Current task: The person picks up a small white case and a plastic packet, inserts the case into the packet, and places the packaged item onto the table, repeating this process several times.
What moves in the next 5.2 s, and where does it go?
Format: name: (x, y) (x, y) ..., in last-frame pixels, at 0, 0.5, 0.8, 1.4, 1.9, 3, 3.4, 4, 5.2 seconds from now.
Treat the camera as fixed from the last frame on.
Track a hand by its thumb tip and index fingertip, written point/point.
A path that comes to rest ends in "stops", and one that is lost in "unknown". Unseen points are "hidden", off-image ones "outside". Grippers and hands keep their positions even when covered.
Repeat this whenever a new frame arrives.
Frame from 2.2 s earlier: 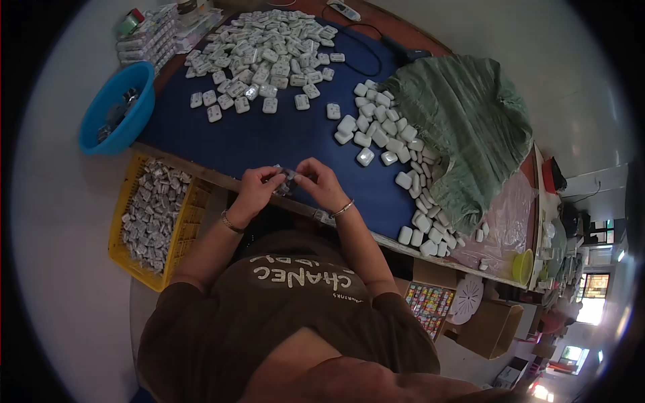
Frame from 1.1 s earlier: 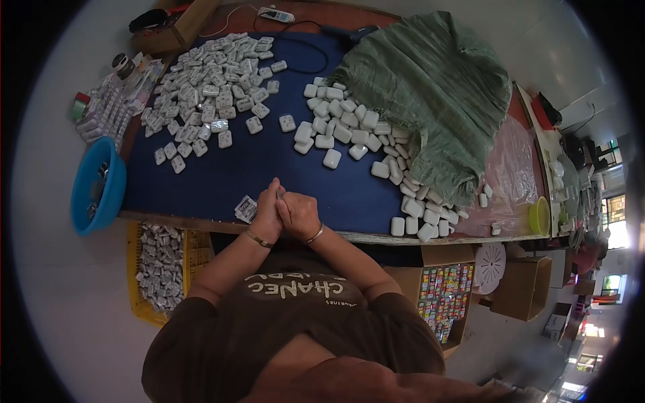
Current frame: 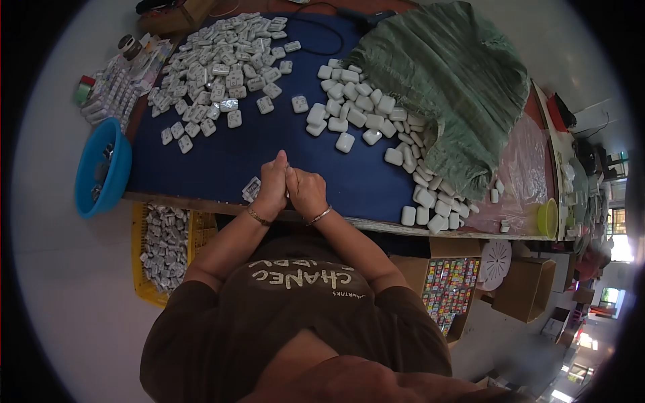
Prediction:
stack of clear printed plastic packets: (287, 173) (290, 175) (301, 170) (299, 178) (302, 179) (296, 180) (302, 174) (296, 180) (312, 178)
left hand: (284, 152)/(286, 171) (282, 147)/(287, 166) (270, 148)/(290, 174) (292, 171)/(301, 176) (291, 163)/(296, 168) (284, 163)/(299, 186) (299, 172)/(304, 169) (301, 177)/(304, 179) (313, 190)/(314, 177)
right hand: (287, 168)/(289, 183) (292, 167)/(295, 180) (313, 166)/(318, 174) (313, 173)/(311, 167) (308, 174)/(307, 176) (312, 171)/(318, 172) (323, 166)/(325, 157) (307, 188)/(305, 171) (330, 97)/(335, 84)

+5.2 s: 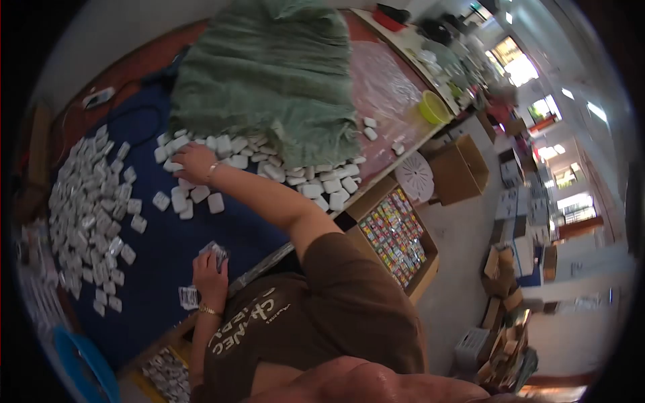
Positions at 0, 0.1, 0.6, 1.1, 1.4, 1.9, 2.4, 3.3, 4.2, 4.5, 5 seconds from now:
stack of clear printed plastic packets: (215, 254) (218, 254) (217, 252) (209, 256) (205, 259) (200, 260) (201, 260) (199, 260) (194, 269) stops
small white case: hidden hidden hidden hidden hidden hidden (229, 246) (220, 244) (203, 239) (201, 249) (201, 256)
clear printed plastic packet: hidden hidden hidden hidden hidden hidden hidden (215, 259) (200, 256) (201, 256) (201, 261)
left hand: (223, 262)/(215, 253) (223, 262)/(215, 253) (221, 260)/(215, 253) (220, 263)/(214, 253) (220, 265)/(211, 255) (211, 269)/(207, 264) (213, 266)/(208, 261) (210, 267)/(208, 263) (194, 265)/(195, 261) (197, 266)/(197, 262) (200, 266)/(197, 258)
right hand: (176, 177)/(173, 162) (178, 164)/(176, 146) (217, 182)/(214, 165) (206, 217)/(194, 199) (224, 214)/(218, 193) (220, 241)/(215, 230) (235, 251)/(228, 237) (221, 247)/(216, 235) (208, 243)/(201, 231) (206, 249)/(197, 238) (205, 256)/(202, 245)

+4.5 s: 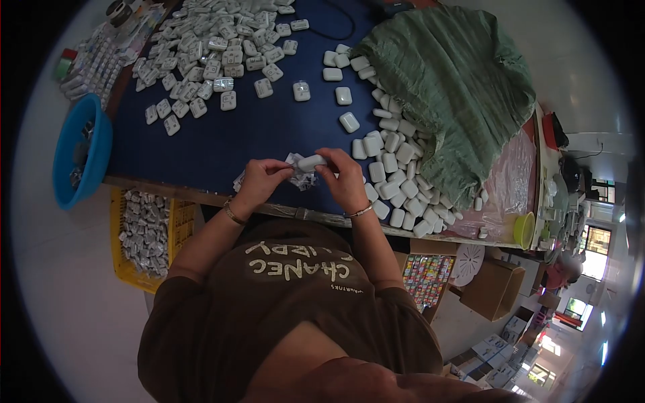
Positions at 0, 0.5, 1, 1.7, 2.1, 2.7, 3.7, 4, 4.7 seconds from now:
small white case: (311, 162) (302, 166) (292, 176) (218, 122) stops
small white case: hidden hidden (342, 169) (337, 175) (308, 176) (319, 155) (312, 154) (311, 161) (296, 169)
clear printed plastic packet: (297, 165) (297, 170) (292, 177) (218, 122) stops
left hand: (290, 170)/(292, 166) (296, 173)/(297, 164) (294, 171)/(298, 171) (302, 179)/(293, 173) (294, 166)/(296, 167) (294, 166)/(297, 167) (291, 169)/(292, 167) (295, 169)/(296, 163) (302, 169)/(305, 167)
right hand: (317, 167)/(320, 152) (308, 170)/(314, 160) (302, 175)/(298, 167) (338, 177)/(345, 164) (311, 178)/(315, 167) (324, 159)/(328, 147) (320, 156)/(322, 144) (315, 165)/(320, 152) (308, 169)/(308, 164)

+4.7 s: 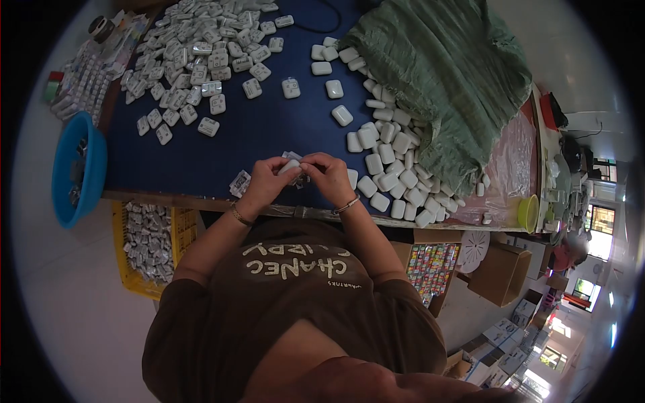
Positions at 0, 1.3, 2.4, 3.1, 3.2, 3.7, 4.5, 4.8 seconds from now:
small white case: (290, 168) (240, 91) stops
small white case: hidden hidden (328, 171) (316, 163) (315, 164) (309, 168) (298, 167) (237, 111)
clear printed plastic packet: (290, 169) (240, 91) stops
clear printed plastic packet: hidden hidden hidden (302, 168) (302, 168) (306, 170) (298, 167) (237, 111)
left hand: (296, 167)/(299, 165) (303, 188)/(298, 162) (294, 179)/(294, 174) (300, 173)/(299, 169) (300, 173)/(299, 170) (307, 174)/(307, 174) (295, 162)/(298, 162) (296, 176)/(293, 166)
right hand: (302, 167)/(302, 161) (315, 175)/(315, 158) (329, 170)/(334, 161) (322, 166)/(326, 154) (320, 167)/(326, 155) (316, 167)/(317, 159) (308, 162)/(306, 157) (340, 121)/(347, 109)

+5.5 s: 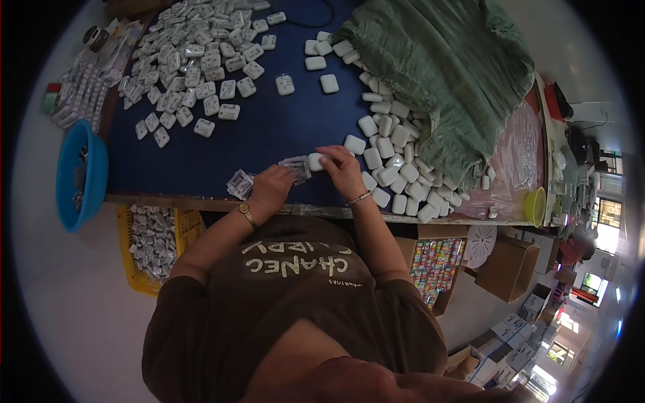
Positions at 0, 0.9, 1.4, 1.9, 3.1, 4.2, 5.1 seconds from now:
small white case: (317, 161) (309, 156) (299, 160) (290, 165) (240, 130) stops
small white case: hidden hidden hidden (345, 157) (315, 163) (308, 153) (278, 148)
clear printed plastic packet: (292, 165) (296, 161) (297, 162) (290, 165) (240, 130) stops
clear printed plastic packet: hidden hidden hidden hidden (295, 161) (302, 157) (278, 148)
left hand: (292, 182)/(292, 174) (291, 166)/(293, 162) (297, 166)/(299, 162) (292, 160)/(294, 158) (296, 178)/(295, 174) (295, 163)/(297, 153) (281, 144)/(281, 139)
right hand: (317, 166)/(319, 147) (314, 159)/(316, 144) (306, 162)/(310, 151) (301, 165)/(298, 156) (318, 164)/(320, 151) (317, 153)/(320, 142) (313, 154)/(312, 143)

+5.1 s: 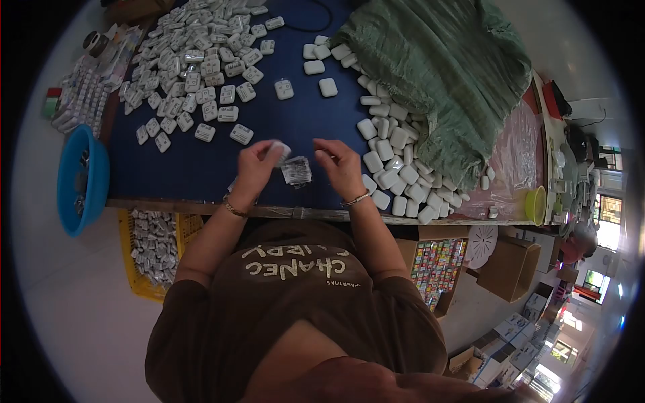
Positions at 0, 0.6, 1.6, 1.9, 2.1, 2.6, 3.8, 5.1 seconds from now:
small white case: (278, 152) (250, 122) stops
small white case: hidden (331, 164) (311, 150) (309, 157) (304, 160) (293, 168) (217, 128) (217, 128)
clear printed plastic packet: (278, 152) (250, 122) stops
clear printed plastic packet: hidden hidden (297, 161) (300, 163) (301, 163) (293, 168) (217, 128) (217, 128)
left hand: (281, 148)/(280, 143) (296, 174)/(293, 171) (293, 164)/(295, 163) (296, 169)/(298, 161) (298, 165)/(300, 159) (293, 160)/(298, 160) (297, 182)/(296, 177) (290, 175)/(292, 169)
right hand: (313, 157)/(312, 147) (330, 170)/(338, 155) (319, 151)/(323, 138) (315, 158)/(320, 147) (311, 160)/(316, 152) (306, 165)/(304, 159) (322, 163)/(325, 148) (320, 154)/(323, 139)

